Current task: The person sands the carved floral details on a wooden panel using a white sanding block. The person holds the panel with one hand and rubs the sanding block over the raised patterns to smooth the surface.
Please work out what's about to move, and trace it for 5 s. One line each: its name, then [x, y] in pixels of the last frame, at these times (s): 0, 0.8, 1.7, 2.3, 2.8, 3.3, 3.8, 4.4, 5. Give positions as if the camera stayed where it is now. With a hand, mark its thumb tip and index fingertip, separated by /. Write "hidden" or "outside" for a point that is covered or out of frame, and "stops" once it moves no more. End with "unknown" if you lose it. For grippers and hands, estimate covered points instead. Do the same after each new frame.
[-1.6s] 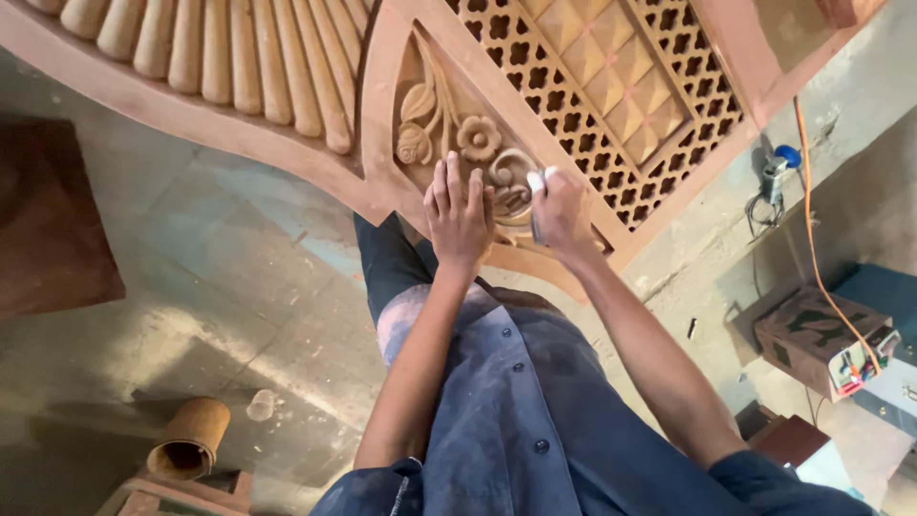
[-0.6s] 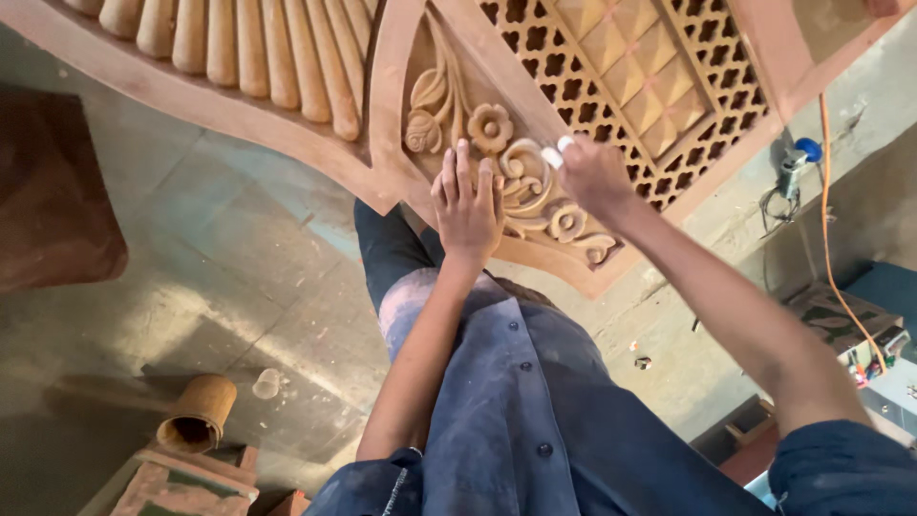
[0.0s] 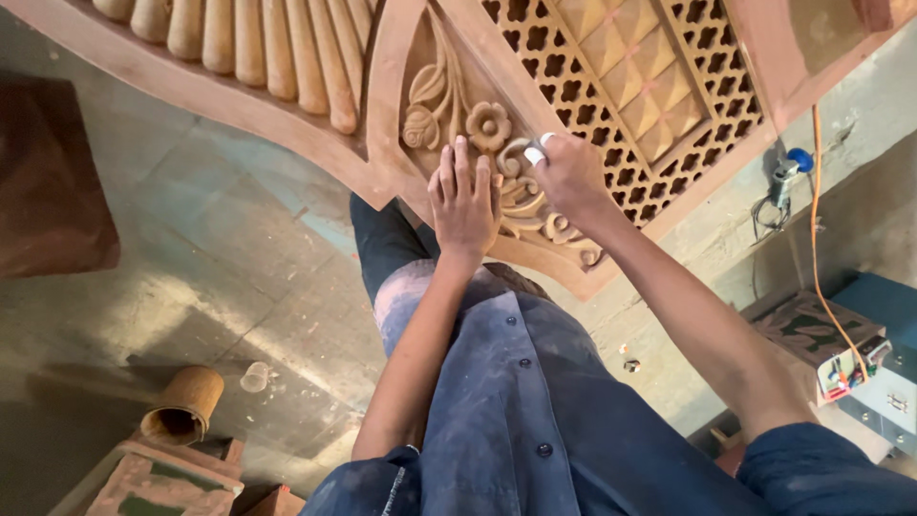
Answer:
folded gray sandpaper piece: hidden [508, 163] [542, 189] [513, 201] [482, 119] [486, 116] [490, 119] [481, 146] [476, 160]
left hand: [493, 178]/[480, 156] [492, 175]/[480, 152] [494, 177]/[483, 152] [490, 176]/[477, 164] [487, 135]/[467, 121] [481, 124]/[482, 99] [500, 129]/[484, 116] [490, 143]/[468, 133] [483, 166]/[465, 161]
right hand: [536, 160]/[546, 167] [521, 152]/[523, 155] [531, 151]/[530, 151] [533, 174]/[521, 178] [549, 173]/[555, 161] [534, 173]/[543, 159] [537, 170]/[546, 159] [537, 169]/[547, 158] [552, 174]/[559, 158]

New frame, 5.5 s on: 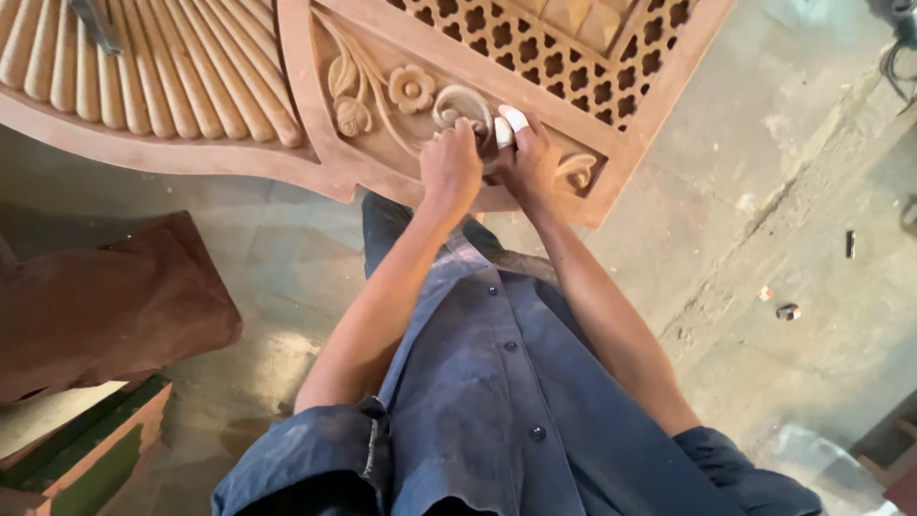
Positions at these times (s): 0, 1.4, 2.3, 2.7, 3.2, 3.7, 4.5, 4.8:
folded gray sandpaper piece: [476, 130] [471, 129] [439, 168] [477, 129] [478, 135] [400, 177] [415, 156] [411, 168]
left hand: [463, 142]/[461, 139] [465, 144]/[467, 124] [489, 148]/[487, 125] [472, 145]/[474, 131] [478, 148]/[478, 135] [453, 173]/[454, 160] [466, 178]/[473, 149] [469, 183]/[471, 156]
right hand: [501, 124]/[503, 107] [501, 119]/[501, 102] [527, 107]/[524, 93] stops

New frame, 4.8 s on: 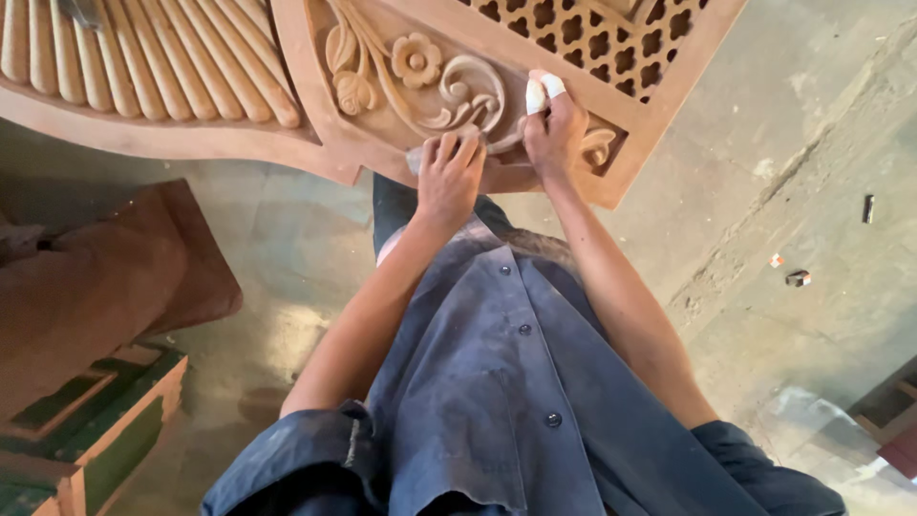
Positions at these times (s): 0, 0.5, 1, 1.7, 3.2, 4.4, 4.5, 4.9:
folded gray sandpaper piece: [417, 158] [402, 146] [406, 149] [413, 153] [374, 115] [416, 129] [386, 131] [418, 135]
left hand: [478, 172]/[480, 144] [473, 131]/[472, 110] [473, 133]/[482, 112] [471, 156]/[472, 132] [430, 161]/[439, 135] [469, 163]/[478, 143] [449, 162]/[458, 143] [473, 166]/[481, 147]

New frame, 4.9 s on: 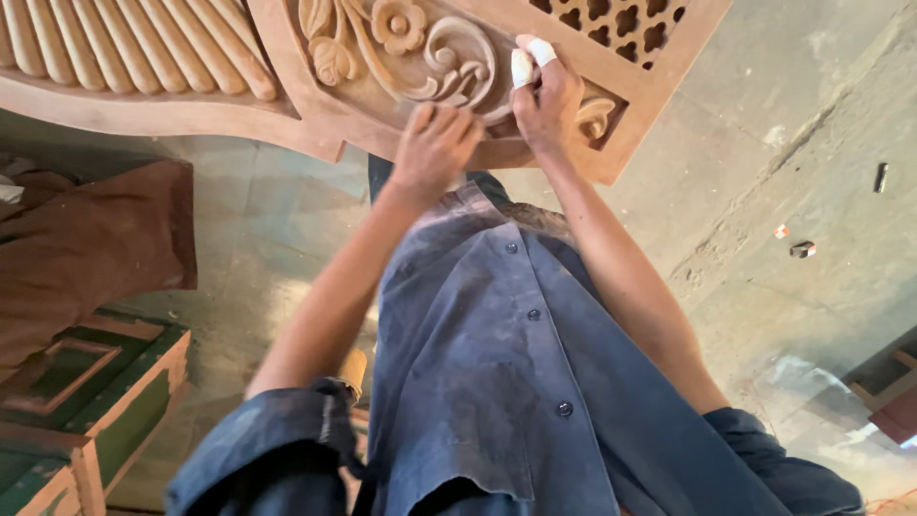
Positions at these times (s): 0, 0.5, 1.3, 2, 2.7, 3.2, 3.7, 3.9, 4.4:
folded gray sandpaper piece: [408, 110] [394, 111] [371, 117] [469, 74] [473, 66] [474, 65] [492, 73] hidden hidden
left hand: [467, 144]/[475, 123] [448, 157]/[467, 126] [443, 118]/[442, 94] [451, 87]/[451, 65] [466, 81]/[458, 64] [468, 80]/[461, 72] [482, 66]/[471, 61] [444, 77]/[438, 83] [445, 55]/[436, 49]
right hand: [521, 56]/[524, 40] [521, 55]/[523, 41] [528, 54]/[526, 43] [522, 60]/[524, 45] [520, 65]/[523, 47] [515, 63]/[518, 48] [522, 74]/[521, 57] [530, 78]/[526, 54] [524, 62]/[526, 53]

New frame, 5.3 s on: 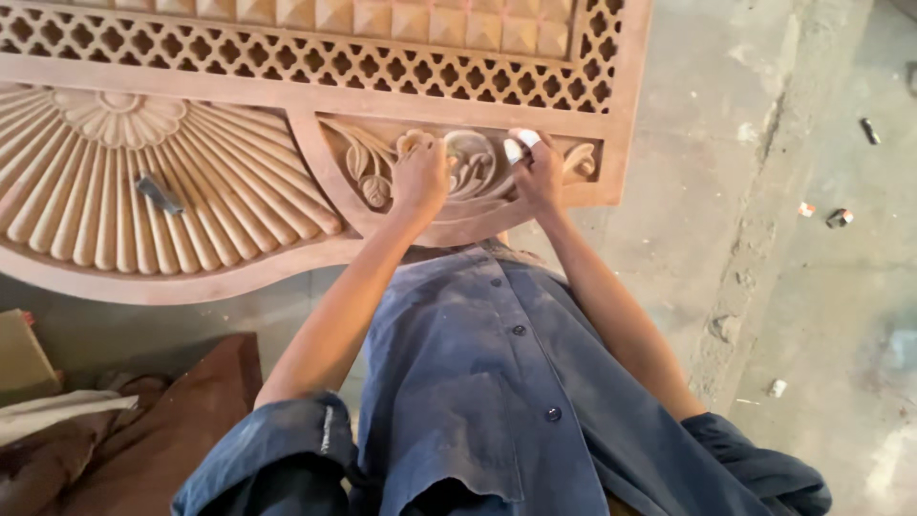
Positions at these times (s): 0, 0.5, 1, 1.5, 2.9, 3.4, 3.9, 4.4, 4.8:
folded gray sandpaper piece: [449, 155] [482, 153] [468, 174] [438, 181] [439, 212] [411, 197] [396, 180] [405, 193] [428, 201]
left hand: [453, 163]/[442, 157] [463, 150]/[468, 132] [456, 164]/[451, 161] [440, 178]/[426, 178] [422, 194]/[430, 201] [375, 183]/[378, 199] [374, 183]/[373, 195] [382, 187]/[380, 199] [394, 196]/[388, 171]
right hand: [513, 146]/[515, 133] [515, 155]/[513, 132] [509, 156]/[511, 140] [508, 157]/[509, 141] [464, 216]/[453, 199] [443, 204]/[434, 191] [413, 188]/[409, 175] [420, 191]/[409, 170] [454, 210]/[434, 183]

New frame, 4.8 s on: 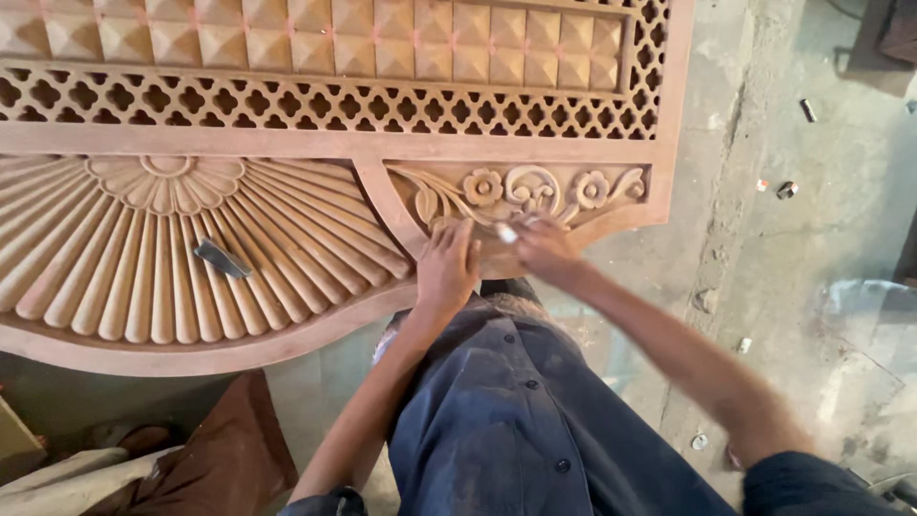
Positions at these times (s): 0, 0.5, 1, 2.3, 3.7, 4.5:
folded gray sandpaper piece: [494, 241] [484, 239] [509, 234] [477, 233] [493, 236] [510, 247]
left hand: [476, 244]/[468, 220] [465, 248]/[465, 215] [462, 239]/[458, 216] [429, 258]/[424, 237] [458, 257]/[469, 223] [471, 266]/[479, 233]
right hand: [521, 249]/[501, 223] [505, 246]/[490, 225] [521, 242]/[504, 220] [486, 236]/[476, 223] [500, 244]/[489, 225] [523, 247]/[506, 232]

